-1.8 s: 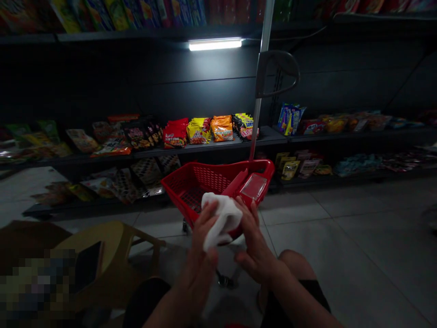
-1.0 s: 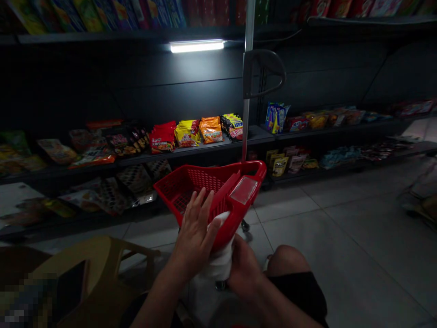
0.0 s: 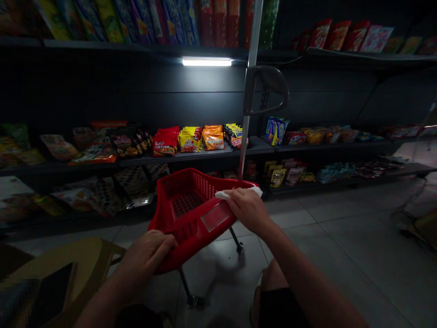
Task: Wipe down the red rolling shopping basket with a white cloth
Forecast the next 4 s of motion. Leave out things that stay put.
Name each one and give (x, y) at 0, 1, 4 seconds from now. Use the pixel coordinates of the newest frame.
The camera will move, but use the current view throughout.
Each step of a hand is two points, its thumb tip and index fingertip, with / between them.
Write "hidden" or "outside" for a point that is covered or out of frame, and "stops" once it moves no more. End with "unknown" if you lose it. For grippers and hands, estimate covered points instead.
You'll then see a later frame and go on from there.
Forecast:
white cloth: (238, 193) (200, 223) (231, 238)
right hand: (227, 197)/(223, 194) (201, 238)/(195, 231) (228, 235)/(230, 229)

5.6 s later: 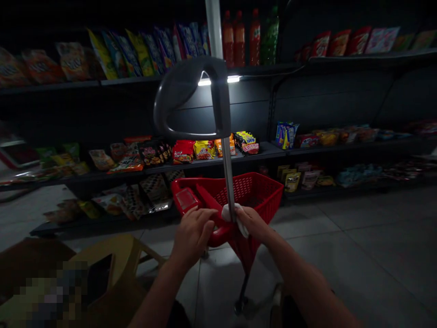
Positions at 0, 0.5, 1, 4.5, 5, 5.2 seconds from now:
red rolling shopping basket: (236, 205) (247, 213) (242, 208) hidden (226, 211) (225, 210)
white cloth: (234, 217) (206, 224) (241, 227) (283, 212) (238, 228) (232, 233)
left hand: (213, 223)/(218, 216) (185, 214)/(189, 226) (179, 210)/(183, 221) unknown
right hand: (234, 207)/(229, 217) (212, 221)/(212, 225) (240, 230)/(235, 220) (279, 218)/(276, 213) (231, 235)/(221, 228) (228, 237)/(213, 226)

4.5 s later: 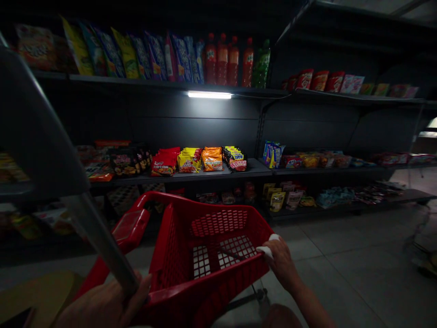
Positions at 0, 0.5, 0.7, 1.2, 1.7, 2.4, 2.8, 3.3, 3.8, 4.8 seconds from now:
red rolling shopping basket: hidden (201, 252) (200, 253) (199, 249) (198, 247) (206, 241) (207, 241) (206, 239) (199, 238) (188, 237)
white cloth: (268, 247) (215, 274) (206, 285) (170, 232) (170, 213) (171, 227) (175, 246) (186, 261) (248, 239) (220, 241)
right hand: (264, 254)/(261, 248) (205, 284)/(193, 275) (201, 290)/(182, 274) (161, 254)/(154, 252) (170, 215)/(167, 214) (157, 248)/(161, 243) (175, 238)/(174, 242) (188, 265)/(182, 253) (252, 241)/(246, 236) (216, 248)/(217, 242)

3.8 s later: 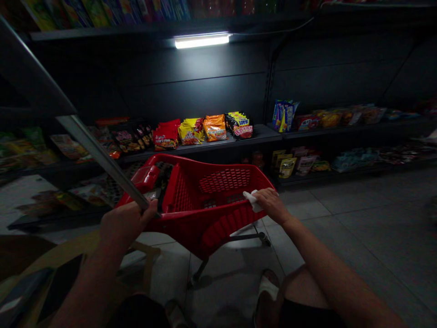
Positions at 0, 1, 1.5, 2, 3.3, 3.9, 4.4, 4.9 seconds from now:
red rolling shopping basket: (203, 200) (192, 199) (189, 197) (186, 205) (191, 202) stops
white cloth: (253, 200) (225, 203) (214, 209) (198, 237) (193, 245) (237, 208) (232, 215) (203, 247)
left hand: (152, 203)/(145, 207) (150, 202)/(139, 212) (148, 206)/(137, 218) (143, 223)/(141, 196) (198, 209)/(192, 213) (201, 211)/(193, 215) (201, 211)/(193, 214) (192, 212)/(183, 216)
right hand: (258, 202)/(252, 197) (222, 209)/(223, 204) (215, 214)/(211, 206) (200, 245)/(194, 236) (191, 252)/(184, 243) (238, 206)/(242, 199) (238, 210)/(239, 206) (204, 231)/(205, 223)

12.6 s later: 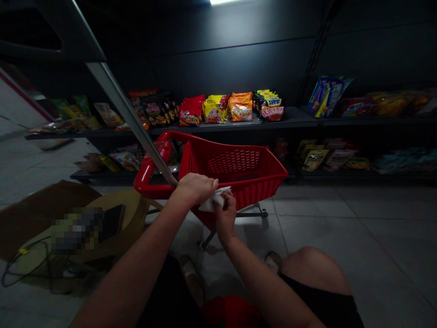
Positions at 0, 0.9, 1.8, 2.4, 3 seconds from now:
red rolling shopping basket: (218, 176) (214, 177) (199, 177) (206, 176) (205, 172)
white cloth: hidden (244, 190) (259, 223) (251, 219) (249, 216)
left hand: (214, 186)/(211, 187) (207, 186)/(200, 190) (213, 193)/(207, 200) (239, 200)/(236, 201) (237, 205)/(226, 214)

